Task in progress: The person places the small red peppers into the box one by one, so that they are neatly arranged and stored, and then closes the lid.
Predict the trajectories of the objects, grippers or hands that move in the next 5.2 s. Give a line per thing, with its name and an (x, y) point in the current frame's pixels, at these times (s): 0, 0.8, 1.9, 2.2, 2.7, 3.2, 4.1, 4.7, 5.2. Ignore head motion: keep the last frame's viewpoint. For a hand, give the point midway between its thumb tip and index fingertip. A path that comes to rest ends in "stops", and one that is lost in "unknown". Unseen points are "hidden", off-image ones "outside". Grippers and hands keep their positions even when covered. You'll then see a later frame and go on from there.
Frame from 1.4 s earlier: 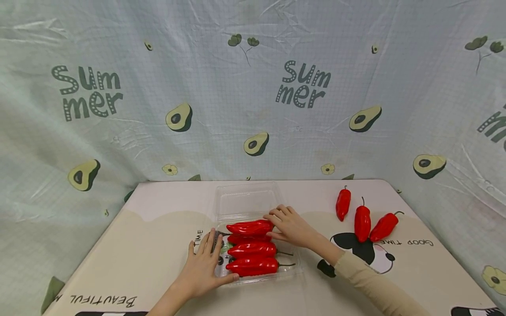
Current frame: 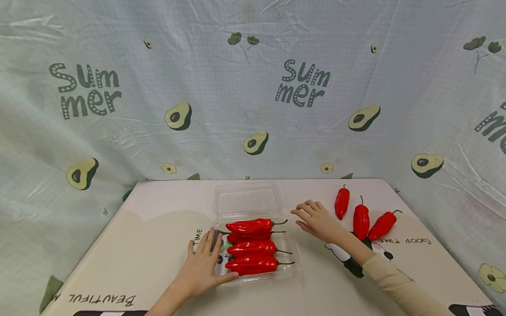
right hand: (290, 218) (316, 208) (335, 200) stops

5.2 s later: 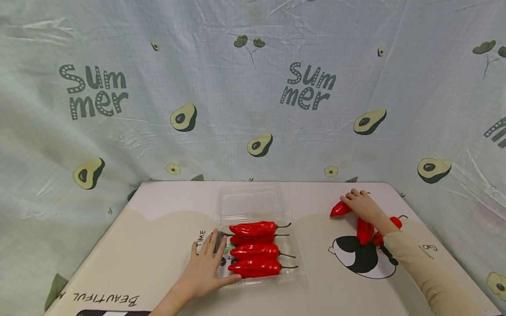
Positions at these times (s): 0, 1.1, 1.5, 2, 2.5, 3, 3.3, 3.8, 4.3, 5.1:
small red pepper: (343, 207) (338, 210) (334, 212) (329, 219) (323, 223) (317, 220) (313, 220) (304, 227) (297, 232) (281, 238)
right hand: (343, 206) (335, 208) (332, 212) (326, 218) (320, 223) (317, 221) (315, 220) (305, 228) (296, 233) (281, 239)

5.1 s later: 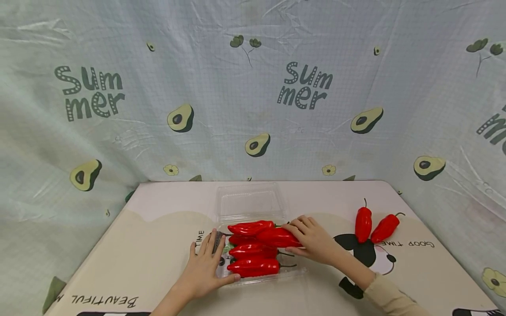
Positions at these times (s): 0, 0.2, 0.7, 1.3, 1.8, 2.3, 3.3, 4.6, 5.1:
small red pepper: (279, 237) (276, 238) (271, 238) (263, 239) (258, 240) (254, 240) stops
right hand: (280, 238) (277, 238) (272, 239) (265, 238) (258, 239) (255, 239) stops

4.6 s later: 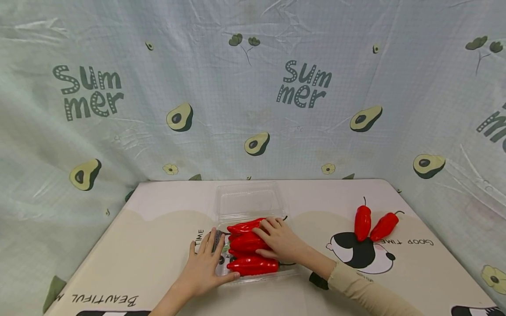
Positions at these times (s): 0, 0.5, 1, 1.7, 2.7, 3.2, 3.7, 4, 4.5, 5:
right hand: (251, 241) (253, 239) (256, 240) (267, 237) (292, 233) (306, 233) (323, 232) (333, 228) (345, 223) (354, 222)

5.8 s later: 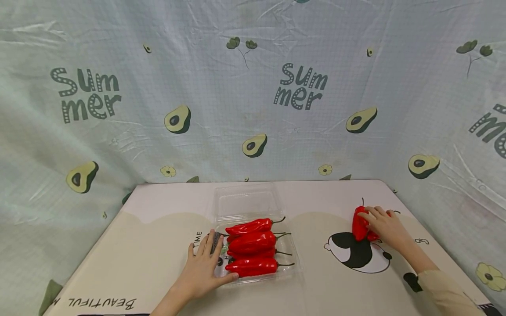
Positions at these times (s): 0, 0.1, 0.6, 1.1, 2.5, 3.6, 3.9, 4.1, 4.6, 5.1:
small red pepper: (360, 223) (361, 223) (362, 224) (363, 225) (356, 224) (351, 226) (349, 227) (346, 227) (338, 229) (333, 231)
right hand: (360, 221) (361, 221) (360, 221) (359, 222) (354, 222) (349, 225) (347, 225) (345, 227) (338, 229) (333, 232)

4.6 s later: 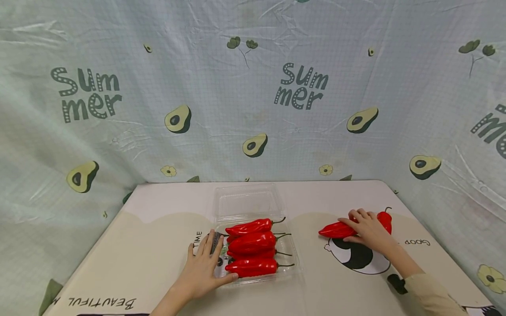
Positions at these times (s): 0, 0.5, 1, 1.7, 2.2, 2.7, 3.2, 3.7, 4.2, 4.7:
small red pepper: (338, 230) (333, 232) (327, 234) (321, 234) (316, 233) (312, 233) (305, 235) (297, 243) (290, 245) (286, 248)
right hand: (338, 230) (333, 233) (328, 236) (322, 235) (319, 234) (316, 235) (308, 236) (299, 245) (294, 247) (290, 248)

